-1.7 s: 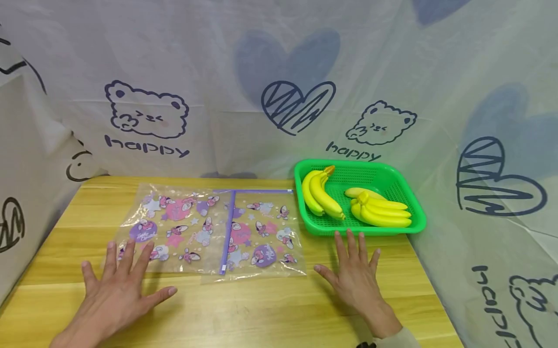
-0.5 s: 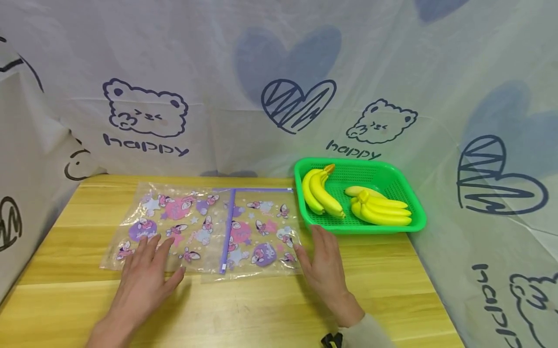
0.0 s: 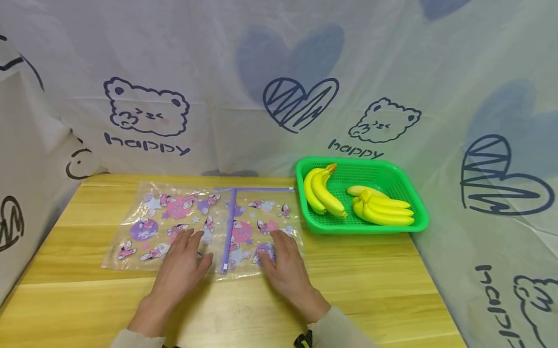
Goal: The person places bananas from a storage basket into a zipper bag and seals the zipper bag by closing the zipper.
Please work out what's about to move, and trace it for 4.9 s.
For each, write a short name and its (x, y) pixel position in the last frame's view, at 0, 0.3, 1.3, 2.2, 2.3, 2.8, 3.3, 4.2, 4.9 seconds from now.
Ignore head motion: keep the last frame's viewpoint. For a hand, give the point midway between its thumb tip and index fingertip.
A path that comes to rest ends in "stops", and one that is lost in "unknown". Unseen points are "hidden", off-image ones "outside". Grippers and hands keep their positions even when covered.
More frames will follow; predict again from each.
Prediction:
clear zipper bag with cartoon print and purple zipper: (173, 225) (174, 225) (194, 229) (206, 238) (207, 238) (216, 238) (216, 238) (217, 236) (227, 233)
left hand: (207, 239) (222, 235) (228, 260) (230, 265) (230, 265) (227, 266) (223, 271) (220, 260) (209, 236)
right hand: (267, 238) (252, 244) (255, 239) (257, 249) (258, 251) (260, 262) (260, 261) (259, 254) (262, 230)

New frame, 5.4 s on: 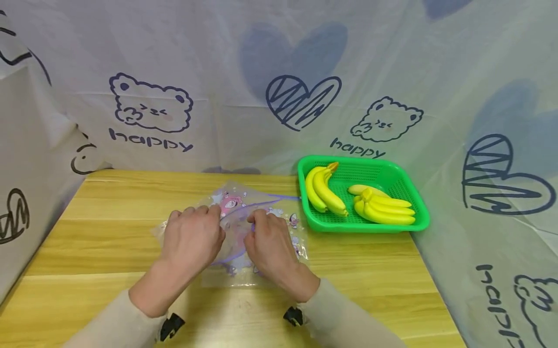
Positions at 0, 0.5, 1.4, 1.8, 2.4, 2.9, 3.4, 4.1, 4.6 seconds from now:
clear zipper bag with cartoon print and purple zipper: (230, 236) (224, 242) (222, 247) (220, 243) (223, 251) (226, 246) (219, 253) (223, 249) (225, 247)
left hand: (213, 224) (187, 219) (205, 225) (204, 218) (180, 222) (200, 222) (185, 222) (199, 216) (204, 215)
right hand: (251, 223) (265, 208) (248, 215) (251, 217) (268, 225) (264, 219) (264, 217) (267, 218) (269, 218)

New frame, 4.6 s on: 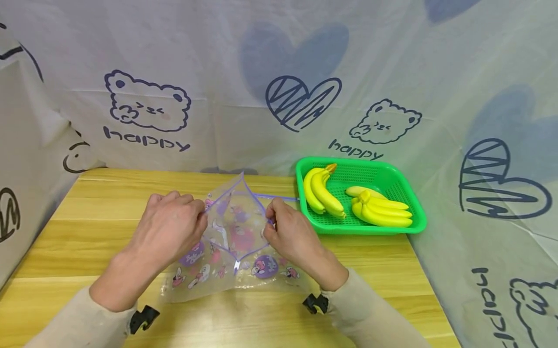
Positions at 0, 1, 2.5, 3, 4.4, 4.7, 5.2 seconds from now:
clear zipper bag with cartoon print and purple zipper: (223, 249) (210, 253) (208, 257) (210, 256) (211, 254) (213, 257) (217, 252)
left hand: (202, 217) (199, 223) (200, 225) (202, 224) (206, 222) (212, 222) (214, 219)
right hand: (268, 220) (311, 186) (325, 199) (319, 198) (325, 201) (322, 198) (319, 192)

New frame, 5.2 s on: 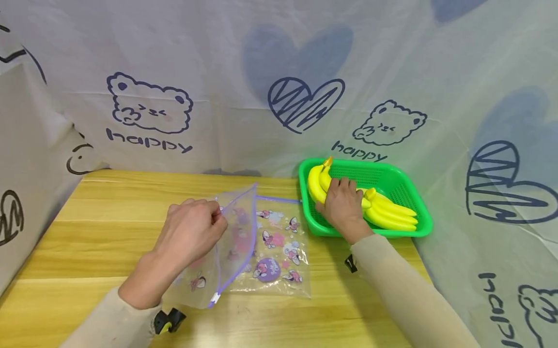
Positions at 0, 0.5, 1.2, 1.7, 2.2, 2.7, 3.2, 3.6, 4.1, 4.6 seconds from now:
clear zipper bag with cartoon print and purple zipper: (218, 255) (218, 252) (209, 257) (196, 249) (223, 255) (213, 249) (211, 249) (202, 263) (228, 275) (229, 274)
yellow banana bunch with brown stem: (322, 187) (291, 202) (251, 253) (255, 243) (264, 241) (253, 253) (258, 257) (257, 265) (241, 281) (232, 280)
left hand: (216, 221) (216, 220) (221, 219) (227, 225) (239, 235) (239, 227) (243, 234) (246, 231) (243, 234) (230, 229)
right hand: (322, 194) (295, 210) (263, 255) (261, 241) (259, 228) (249, 244) (253, 215) (243, 225) (246, 240) (269, 229)

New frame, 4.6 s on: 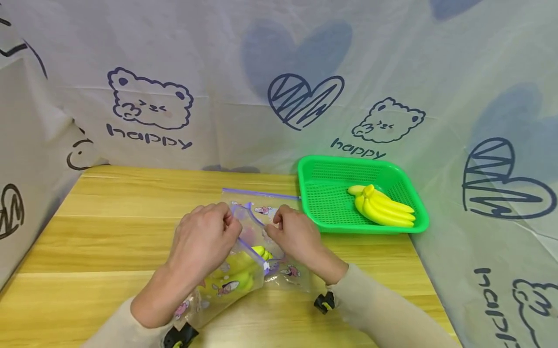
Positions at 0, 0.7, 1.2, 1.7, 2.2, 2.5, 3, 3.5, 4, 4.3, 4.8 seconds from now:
clear zipper bag with cartoon print and purple zipper: (228, 269) (230, 242) (238, 234) (242, 227) (247, 227) (247, 229) (247, 230) (250, 229) (248, 229) (247, 229) (246, 219)
yellow banana bunch with brown stem: (232, 275) (227, 259) (241, 246) (247, 241) (248, 240) (248, 243) (249, 247) (249, 248) (247, 248) (248, 245) (242, 233)
left hand: (230, 223) (207, 212) (199, 205) (218, 187) (231, 191) (234, 185) (238, 185) (240, 187) (222, 192) (210, 203) (190, 199)
right hand: (268, 225) (260, 209) (272, 203) (266, 205) (272, 196) (273, 204) (273, 202) (286, 172) (285, 171) (292, 169) (302, 170)

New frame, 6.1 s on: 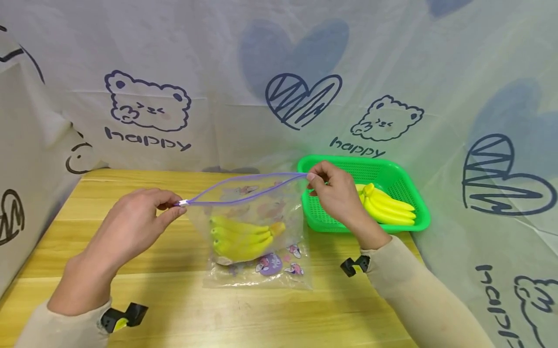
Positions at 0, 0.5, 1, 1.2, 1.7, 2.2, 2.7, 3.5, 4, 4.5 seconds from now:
clear zipper bag with cartoon print and purple zipper: (249, 220) (246, 220) (247, 220) (247, 221) (242, 225) (241, 233) (242, 234) (239, 232) stops
yellow banana bunch with brown stem: (242, 238) (239, 234) (240, 235) (240, 236) (238, 237) (234, 244) stops
right hand: (306, 177) (312, 184) (311, 185) (307, 185) (231, 186) (188, 203) (194, 205) (208, 205) (206, 207) (218, 205)

